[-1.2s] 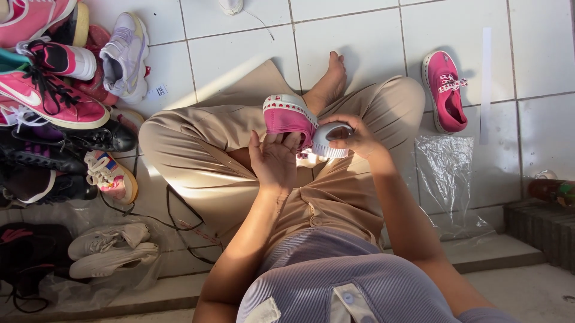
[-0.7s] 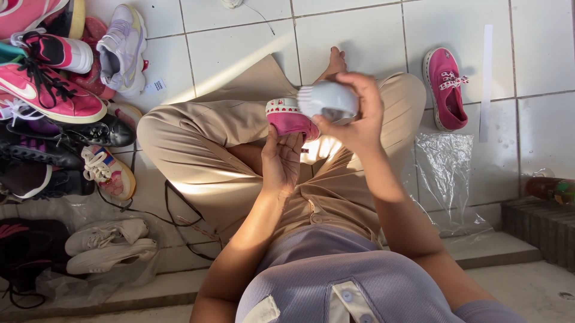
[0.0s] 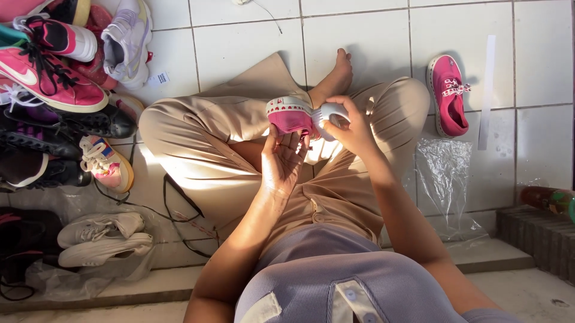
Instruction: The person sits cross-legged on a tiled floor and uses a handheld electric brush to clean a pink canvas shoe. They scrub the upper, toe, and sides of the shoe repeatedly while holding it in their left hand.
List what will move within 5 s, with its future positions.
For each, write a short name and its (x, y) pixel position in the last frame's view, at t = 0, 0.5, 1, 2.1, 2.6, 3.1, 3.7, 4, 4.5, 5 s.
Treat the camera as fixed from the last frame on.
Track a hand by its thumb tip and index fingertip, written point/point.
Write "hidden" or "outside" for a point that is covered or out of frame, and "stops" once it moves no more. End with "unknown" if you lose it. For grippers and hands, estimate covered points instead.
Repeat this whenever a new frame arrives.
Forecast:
pink canvas shoe with white sole: (290, 118) (288, 107) (286, 148) (300, 135) (291, 152) (292, 146) (291, 146) (293, 140) (296, 140) (290, 143)
pale blue handheld scrub brush: (330, 120) (308, 116) (322, 130) (289, 169) (324, 132) (323, 126) (320, 131) (330, 120) (338, 120) (314, 130)
left hand: (272, 126)/(284, 128) (280, 120)/(296, 116) (264, 155)/(278, 151) (262, 154)/(281, 151) (258, 149)/(280, 153) (263, 139)/(285, 146) (264, 139)/(285, 146) (258, 132)/(281, 141) (259, 131)/(282, 142) (266, 126)/(290, 137)
right hand: (325, 124)/(328, 101) (292, 128)/(300, 99) (311, 144)/(320, 112) (283, 189)/(285, 170) (314, 145)/(321, 121) (313, 142)/(323, 116) (311, 148)/(319, 120) (317, 136)/(330, 107) (324, 131)/(330, 105) (304, 149)/(308, 120)

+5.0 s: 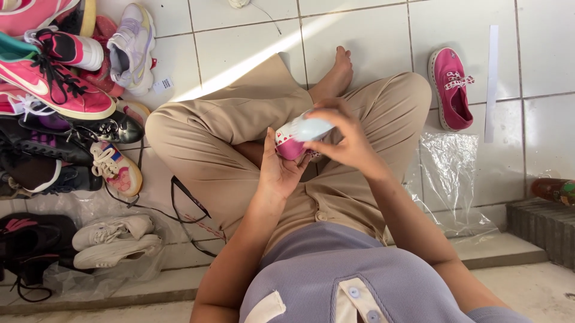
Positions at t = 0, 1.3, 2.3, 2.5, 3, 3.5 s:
pink canvas shoe with white sole: (291, 141) (303, 131) (320, 145) (322, 146) (322, 144) (347, 145)
pale blue handheld scrub brush: (313, 127) (324, 138) (360, 116) (361, 117) (366, 122) (390, 124)
left hand: (266, 124)/(291, 134) (287, 120)/(309, 127) (288, 136)/(312, 144) (291, 134)/(314, 143) (289, 133)/(312, 142) (316, 124)/(333, 135)
right hand: (304, 145)/(306, 116) (312, 155)/(314, 135) (347, 128)/(356, 100) (349, 132)/(363, 100) (354, 133)/(363, 107) (373, 129)/(404, 116)

